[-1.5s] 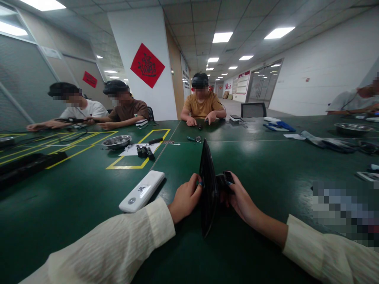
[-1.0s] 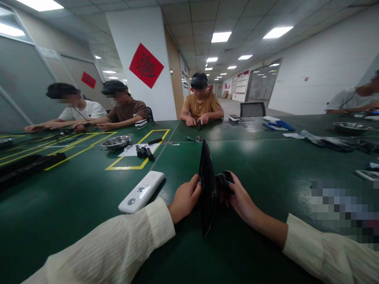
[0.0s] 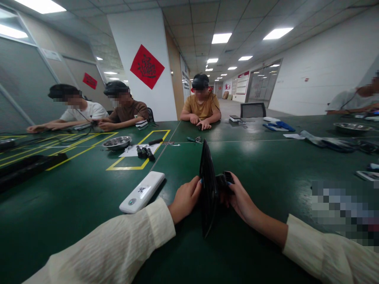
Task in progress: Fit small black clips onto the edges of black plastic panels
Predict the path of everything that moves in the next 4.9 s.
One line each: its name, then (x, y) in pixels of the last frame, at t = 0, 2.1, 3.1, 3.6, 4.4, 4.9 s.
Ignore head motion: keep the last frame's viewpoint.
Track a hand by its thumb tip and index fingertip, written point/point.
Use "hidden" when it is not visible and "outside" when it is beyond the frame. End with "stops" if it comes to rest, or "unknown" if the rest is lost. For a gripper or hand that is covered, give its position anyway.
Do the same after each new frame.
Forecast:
glossy black plastic panel with clip: (208, 189) (198, 188) (203, 191) (203, 189) (201, 194) (202, 186)
right hand: (226, 182)/(223, 174) (212, 176)/(217, 159) (208, 177)/(208, 159) (210, 175)/(211, 157) (205, 181)/(203, 160) (210, 172)/(214, 155)

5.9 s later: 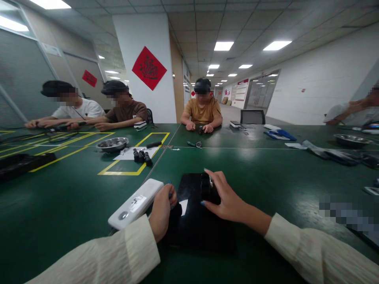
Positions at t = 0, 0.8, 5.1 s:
right hand: (206, 205)/(204, 174) (191, 255)/(172, 235) unknown

